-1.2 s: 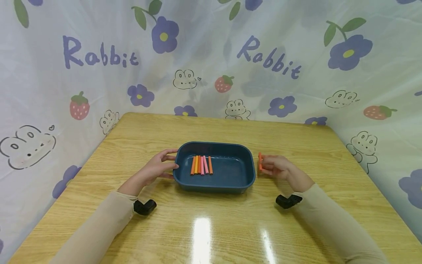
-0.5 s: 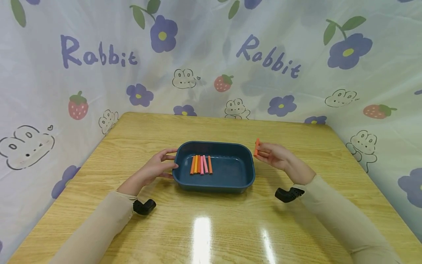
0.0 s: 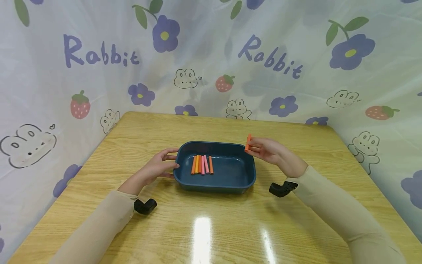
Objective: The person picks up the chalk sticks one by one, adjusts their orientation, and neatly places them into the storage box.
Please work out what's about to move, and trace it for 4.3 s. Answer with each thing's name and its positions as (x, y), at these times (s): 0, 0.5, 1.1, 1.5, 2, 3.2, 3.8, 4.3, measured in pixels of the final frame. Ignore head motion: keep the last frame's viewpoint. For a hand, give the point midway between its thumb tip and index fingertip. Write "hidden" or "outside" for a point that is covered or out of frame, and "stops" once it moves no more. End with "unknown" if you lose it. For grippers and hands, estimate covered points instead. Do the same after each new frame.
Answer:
orange chalk stick: (248, 144) (233, 143) (218, 146) (215, 151) (213, 161) (212, 165) stops
right hand: (242, 141) (227, 140) (211, 145) (207, 151) (205, 161) (205, 155) (219, 147) (244, 152)

